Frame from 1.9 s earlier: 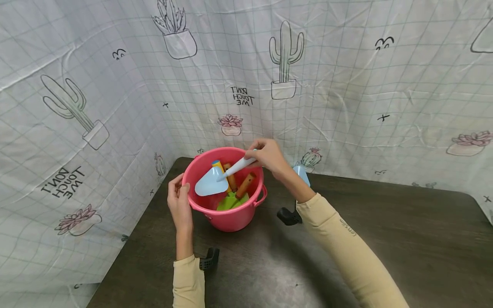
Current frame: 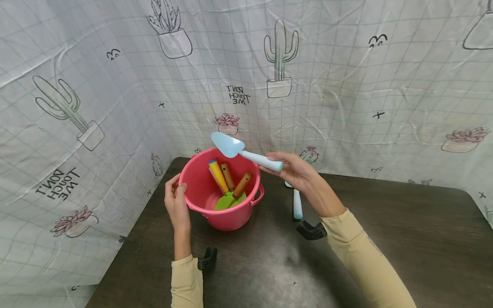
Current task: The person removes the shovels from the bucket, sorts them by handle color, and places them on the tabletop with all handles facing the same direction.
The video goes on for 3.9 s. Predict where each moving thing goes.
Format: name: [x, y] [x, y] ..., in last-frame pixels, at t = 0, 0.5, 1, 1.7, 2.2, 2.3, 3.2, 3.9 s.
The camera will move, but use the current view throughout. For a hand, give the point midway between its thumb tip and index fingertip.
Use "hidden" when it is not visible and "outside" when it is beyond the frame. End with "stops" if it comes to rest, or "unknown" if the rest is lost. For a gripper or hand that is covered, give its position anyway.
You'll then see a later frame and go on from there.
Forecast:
light blue shovel with white handle: [244, 153] [254, 153] [270, 153] [278, 151] [285, 151] [286, 151] [295, 151] [302, 155]
right hand: [277, 155] [280, 155] [283, 158] [291, 160] [299, 160] [300, 160] [308, 162] [316, 165]

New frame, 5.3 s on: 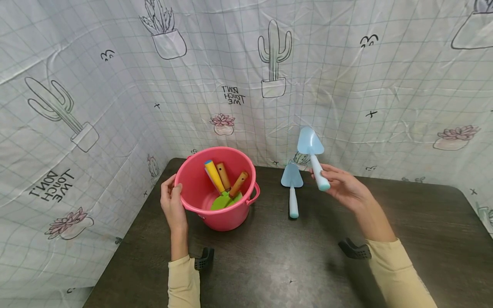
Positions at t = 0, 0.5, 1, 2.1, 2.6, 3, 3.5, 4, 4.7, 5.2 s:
light blue shovel with white handle: [313, 158] [320, 162] [326, 166] [327, 175] [328, 179] [328, 182] [327, 185] [326, 189] [324, 192] [323, 193]
right hand: [327, 169] [334, 172] [339, 177] [341, 186] [341, 189] [341, 192] [339, 194] [336, 197] [333, 201] [333, 202]

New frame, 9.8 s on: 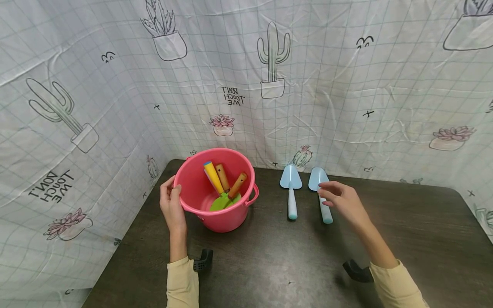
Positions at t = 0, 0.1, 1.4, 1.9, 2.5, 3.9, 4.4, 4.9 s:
right hand: [325, 186] [324, 186] [315, 174] [308, 172] [303, 171] [289, 170] [287, 170] [285, 170]

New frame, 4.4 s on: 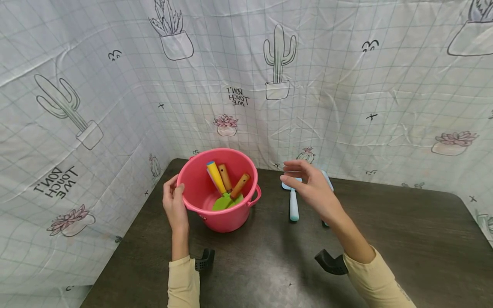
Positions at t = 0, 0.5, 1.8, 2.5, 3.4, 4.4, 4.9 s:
right hand: [291, 171] [288, 170] [279, 170] [272, 170] [260, 173] [247, 179] [241, 180]

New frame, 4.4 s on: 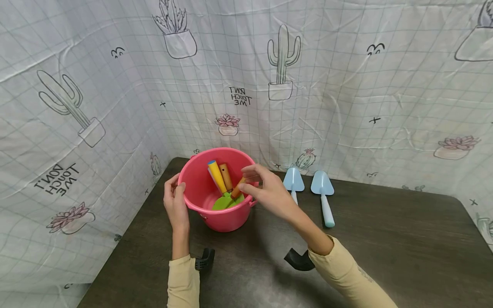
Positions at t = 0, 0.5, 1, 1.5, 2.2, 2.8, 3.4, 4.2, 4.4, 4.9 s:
right hand: [248, 179] [243, 181] [238, 184] [234, 185] [229, 186] [226, 185] [223, 182] [220, 179] [219, 177] [221, 174]

